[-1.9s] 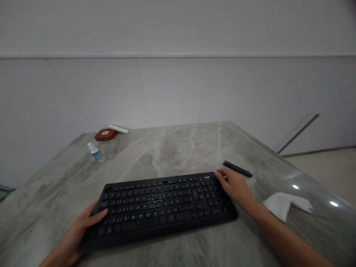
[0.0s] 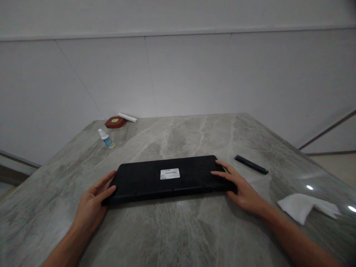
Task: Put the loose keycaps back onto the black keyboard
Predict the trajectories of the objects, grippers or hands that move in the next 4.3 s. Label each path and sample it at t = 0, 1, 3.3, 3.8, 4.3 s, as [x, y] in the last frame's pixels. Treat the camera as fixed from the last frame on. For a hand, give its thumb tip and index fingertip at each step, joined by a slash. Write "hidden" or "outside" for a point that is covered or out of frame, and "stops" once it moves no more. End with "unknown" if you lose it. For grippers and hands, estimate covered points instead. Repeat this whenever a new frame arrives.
black keyboard: [169, 179] [167, 180] [167, 180] [172, 180] [176, 189]
white tissue: [305, 206] [303, 215] [334, 216] [349, 237] [349, 237]
right hand: [225, 189]/[212, 173] [295, 204]/[294, 202] [318, 216]/[305, 205] [226, 169]/[228, 162] [228, 174]/[231, 168]

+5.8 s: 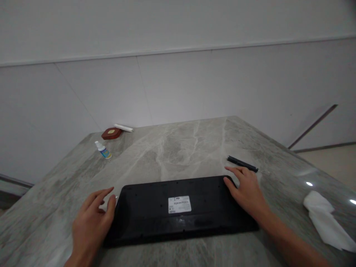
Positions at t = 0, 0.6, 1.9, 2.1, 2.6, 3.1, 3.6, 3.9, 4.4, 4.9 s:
black keyboard: [179, 208] [178, 208] [178, 208] [178, 208] [179, 209] [170, 188] [169, 200] [173, 200] [172, 202] [176, 213]
left hand: [119, 195]/[117, 187] [151, 207]/[148, 181] [150, 217]/[150, 191] [160, 222]/[167, 197] [128, 196]/[120, 206] unknown
right hand: [225, 176]/[223, 168] [193, 197]/[189, 176] [194, 209]/[186, 183] [187, 225]/[177, 197] [225, 180]/[230, 180] [236, 177]/[244, 174] [242, 215]/[221, 181] [224, 188]/[218, 173] [220, 182]/[215, 174] [224, 179]/[219, 177]

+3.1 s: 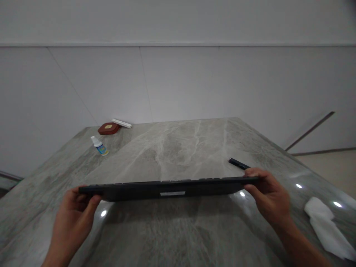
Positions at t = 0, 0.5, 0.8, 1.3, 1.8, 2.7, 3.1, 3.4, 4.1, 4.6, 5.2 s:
black keyboard: [171, 189] [171, 202] [174, 202] [173, 204] [176, 215] [177, 218] [174, 219] [174, 219] [174, 217] [187, 229] [192, 231]
right hand: [242, 181]/[249, 178] [247, 222]/[225, 184] [227, 192]/[221, 175] [223, 184]/[217, 176] [227, 181]/[221, 179] [225, 179]/[222, 181] [198, 211]/[193, 187] [179, 242]/[173, 200] [225, 199]/[233, 185] [239, 210]/[246, 195] [249, 227]/[250, 207]

